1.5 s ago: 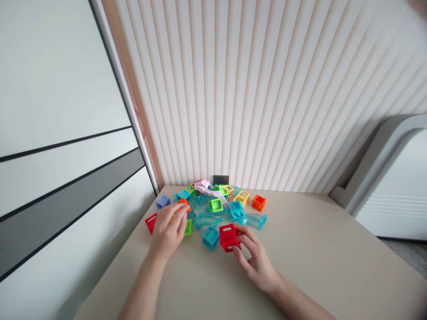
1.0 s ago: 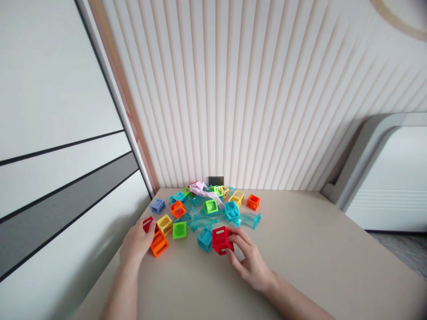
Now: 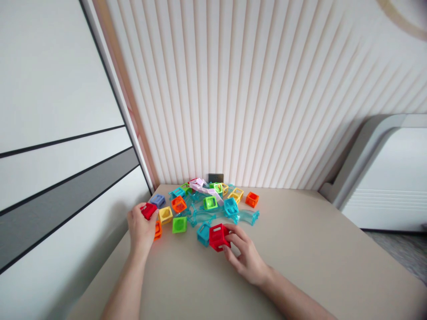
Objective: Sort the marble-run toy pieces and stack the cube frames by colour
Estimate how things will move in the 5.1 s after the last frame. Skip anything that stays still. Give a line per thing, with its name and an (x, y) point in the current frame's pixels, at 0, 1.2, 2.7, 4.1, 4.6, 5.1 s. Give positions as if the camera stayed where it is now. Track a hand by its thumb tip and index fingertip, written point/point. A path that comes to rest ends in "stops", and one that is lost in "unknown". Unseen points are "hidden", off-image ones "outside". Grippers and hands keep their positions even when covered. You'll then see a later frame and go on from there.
red cube frame: (219, 236) (216, 241) (241, 215) (233, 225) (238, 232) (228, 218)
red cube frame: (149, 211) (153, 210) (220, 222) (229, 241) (235, 253) (227, 236)
left hand: (155, 209)/(147, 205) (159, 207)/(153, 201) (219, 227)/(218, 214) (231, 233)/(231, 223) (234, 240)/(239, 229) (227, 227)/(227, 219)
right hand: (227, 249)/(222, 245) (224, 252)/(218, 250) (246, 220)/(240, 218) (244, 225)/(237, 219) (248, 228)/(238, 219) (235, 231)/(234, 214)

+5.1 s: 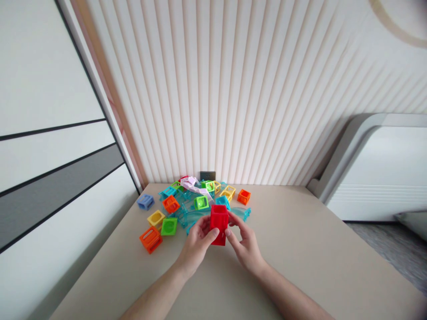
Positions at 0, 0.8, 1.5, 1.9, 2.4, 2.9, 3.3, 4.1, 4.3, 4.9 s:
red cube frame: (220, 217) (220, 221) (216, 232) (214, 235) (212, 235) (214, 230) (214, 228) (215, 226) (215, 226) (238, 203)
red cube frame: (219, 236) (220, 241) (222, 243) (222, 246) (221, 245) (221, 241) (220, 242) (220, 241) (221, 241) (235, 218)
red cube frame: (183, 179) (183, 179) (183, 179) (183, 179) (184, 176) (179, 171) (176, 173) (170, 170) (172, 170) (211, 201)
left hand: (218, 227)/(219, 218) (221, 231)/(222, 220) (176, 170)/(173, 173) (182, 177)/(180, 177) (181, 174)/(180, 177) (172, 169)/(174, 172) (171, 170)/(173, 172) (165, 169)/(167, 168) (166, 168)/(168, 167) (202, 197)/(199, 186)
right hand: (226, 230)/(226, 212) (227, 236)/(229, 212) (224, 251)/(227, 225) (222, 257)/(222, 233) (221, 255)/(220, 232) (222, 247)/(221, 227) (222, 243)/(220, 227) (222, 238)/(220, 226) (222, 238)/(220, 225) (242, 210)/(242, 201)

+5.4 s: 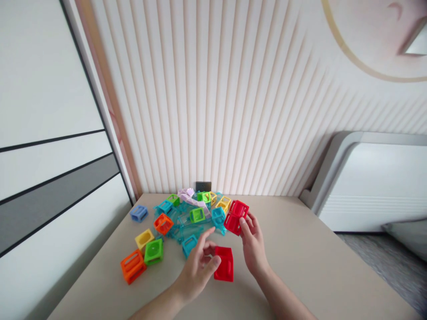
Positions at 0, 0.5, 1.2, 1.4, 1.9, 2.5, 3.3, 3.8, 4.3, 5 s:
red cube frame: (239, 211) (222, 224) (217, 210) (215, 210) (209, 213) (216, 210) (219, 211) (218, 211) (219, 211) (216, 221)
red cube frame: (234, 225) (222, 244) (217, 228) (216, 229) (214, 231) (214, 229) (216, 229) (215, 231) (216, 231) (216, 242)
red cube frame: (223, 264) (222, 262) (218, 248) (217, 249) (219, 250) (212, 248) (214, 248) (212, 249) (213, 250) (217, 260)
left hand: (218, 255)/(216, 230) (217, 249)/(215, 232) (206, 239)/(212, 231) (206, 239)/(211, 236) (208, 241)/(211, 241) (207, 239)/(208, 231) (208, 242)/(214, 232) (206, 239)/(214, 230) (208, 242)/(211, 230) (213, 248)/(209, 227)
right hand: (243, 219)/(242, 212) (230, 232)/(230, 218) (227, 232)/(218, 234) (227, 231)/(218, 240) (227, 230)/(221, 235) (223, 239)/(221, 236) (225, 237)/(224, 226) (224, 237)/(214, 231) (223, 236)/(212, 234) (224, 236)/(218, 226)

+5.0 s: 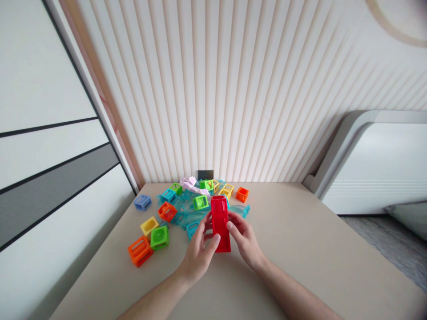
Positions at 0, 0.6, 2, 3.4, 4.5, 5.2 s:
red cube frame: (220, 207) (225, 236) (212, 217) (257, 192) (293, 173) (291, 169)
red cube frame: (221, 227) hidden (214, 235) (250, 201) (290, 181) (288, 176)
red cube frame: (222, 244) hidden (216, 246) (244, 210) (287, 187) (285, 182)
teal cube frame: (192, 230) hidden hidden (223, 236) (222, 238) (220, 239)
left hand: (217, 233)/(213, 213) (215, 249)/(214, 222) (213, 235)/(203, 219) (220, 241)/(227, 225) (219, 241)/(227, 230) (218, 244)/(223, 242)
right hand: (228, 222)/(222, 212) (232, 251)/(230, 223) (217, 247)/(226, 213) (256, 202)/(250, 200) (285, 185)/(294, 182) (281, 185)/(292, 185)

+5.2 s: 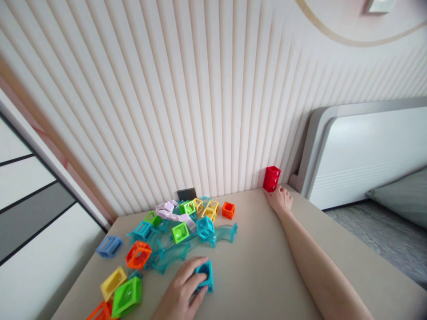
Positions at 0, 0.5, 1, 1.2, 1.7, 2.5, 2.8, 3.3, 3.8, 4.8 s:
teal cube frame: (205, 276) (199, 272) (195, 272) (191, 269) (192, 271) stops
orange cube frame: (101, 312) (101, 312) (101, 312) (101, 312) (101, 312) outside (111, 309) (118, 307) hidden hidden
green cube frame: (127, 297) (127, 297) (127, 297) (127, 297) (127, 297) (129, 293) (136, 293) (139, 298) (140, 299) (143, 290)
left hand: (203, 286)/(207, 282) (195, 281)/(204, 279) (195, 278)/(199, 274) (192, 270)/(191, 267) (191, 282)/(195, 273) (115, 319)/(115, 307) (116, 312)/(126, 295) (121, 309)/(126, 304) (116, 310)/(123, 306) (126, 302)/(122, 308)
right hand: (267, 191)/(277, 188) (253, 213)/(249, 205) (204, 258)/(194, 253) (203, 269)/(197, 253) (199, 284)/(192, 264) stops

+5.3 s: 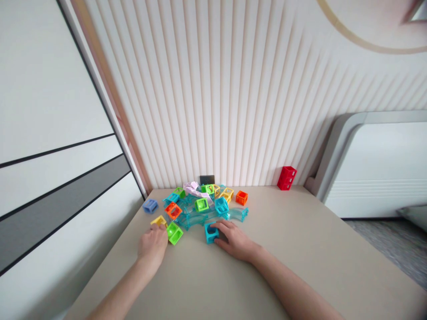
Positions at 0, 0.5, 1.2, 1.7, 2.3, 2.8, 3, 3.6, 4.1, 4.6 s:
orange cube frame: hidden hidden hidden hidden (197, 213) (198, 210) (204, 211) (214, 219) (216, 221) (218, 221)
orange cube frame: (242, 198) (242, 198) (242, 198) (242, 198) (244, 200) (250, 193) (239, 202) (233, 207) (227, 210) (221, 206)
left hand: (157, 232)/(159, 232) (163, 237)/(165, 232) (158, 240)/(159, 236) (165, 249)/(161, 260) (198, 207)/(196, 207) (200, 212)/(197, 203) (205, 214)/(199, 202) (209, 216)/(214, 215) (209, 214)/(224, 217) (210, 217)/(216, 209)
right hand: (216, 242)/(210, 229) (217, 243)/(210, 229) (216, 243)/(211, 218) (247, 198)/(244, 192) (246, 201)/(243, 199) (253, 196)/(253, 195) (243, 205)/(243, 204) (242, 205)/(236, 207) (237, 210)/(231, 210) (229, 215)/(225, 204)

